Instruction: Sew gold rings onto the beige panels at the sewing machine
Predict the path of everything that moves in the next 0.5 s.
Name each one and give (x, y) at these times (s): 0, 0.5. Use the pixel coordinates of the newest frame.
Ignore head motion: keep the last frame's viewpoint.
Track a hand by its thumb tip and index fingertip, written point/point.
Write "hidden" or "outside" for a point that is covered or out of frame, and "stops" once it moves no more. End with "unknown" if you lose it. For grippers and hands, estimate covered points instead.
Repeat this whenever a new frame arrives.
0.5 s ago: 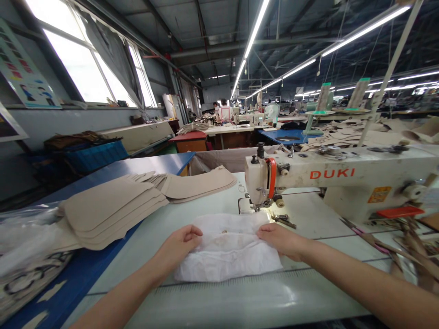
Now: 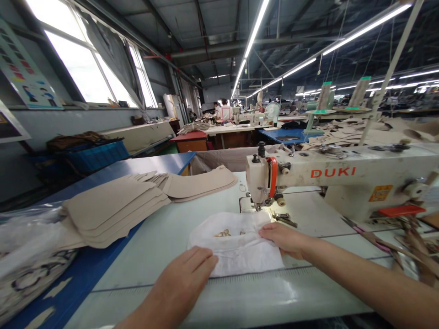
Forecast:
left hand: (206, 265)/(218, 260) (226, 249)/(228, 257)

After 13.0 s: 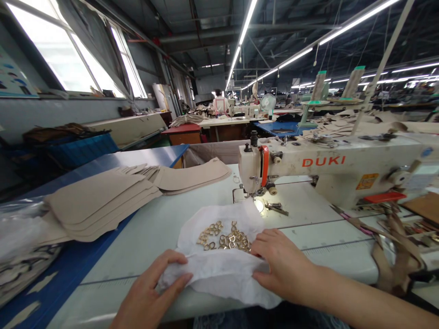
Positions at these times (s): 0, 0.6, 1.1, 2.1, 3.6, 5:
white cloth with gold rings: (226, 251) (223, 243) (225, 248) (225, 244) (306, 240) (296, 189)
left hand: (186, 276)/(179, 266) (179, 283)/(193, 274) (191, 272)/(192, 272) (183, 292)/(201, 292) (284, 279)/(292, 282) (320, 220)/(332, 213)
right hand: (256, 275)/(258, 267) (256, 247)/(250, 250) (253, 281)/(252, 253) (269, 257)/(258, 252) (363, 254)/(349, 260) unknown

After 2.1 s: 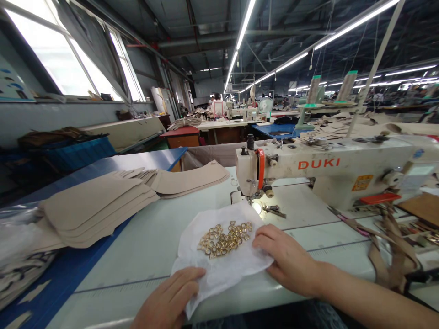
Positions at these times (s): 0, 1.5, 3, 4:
white cloth with gold rings: (222, 249) (303, 243) (293, 191) (310, 192)
left hand: (180, 299)/(198, 298) (282, 283)/(289, 286) (317, 222)/(328, 215) (287, 214)/(294, 217)
right hand: (267, 261)/(256, 256) (360, 256)/(346, 262) unknown

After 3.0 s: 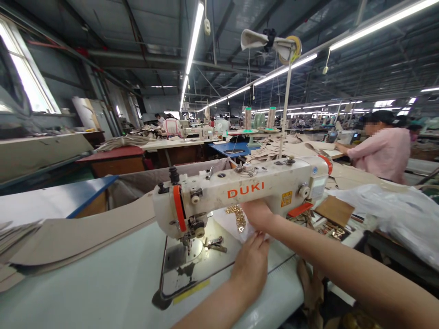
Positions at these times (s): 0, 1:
white cloth with gold rings: (237, 220) (253, 217)
left hand: (259, 252)/(269, 239) (231, 250)/(240, 250)

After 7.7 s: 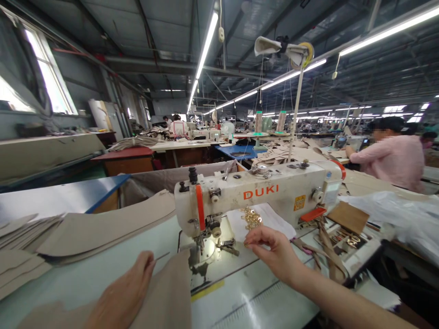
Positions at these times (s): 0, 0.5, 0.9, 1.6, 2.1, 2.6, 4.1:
small beige strip: (160, 258) (165, 273) (161, 276) (177, 283) (178, 281) (178, 285) (180, 289)
single gold ring: (246, 244) (221, 267) (187, 289) (185, 272) (185, 273) (186, 279) (184, 279)
left hand: (151, 264)/(152, 273) (158, 279)/(162, 278) (158, 278)/(157, 287) (169, 290)/(164, 302) (169, 289)/(165, 301) (173, 290)/(167, 301) (177, 299)/(174, 313)
right hand: (250, 247)/(247, 245) (221, 271)/(223, 266) (186, 292)/(191, 285) (188, 280)/(184, 268) (187, 277)/(184, 274) (194, 280)/(183, 285) (192, 284)/(186, 285)

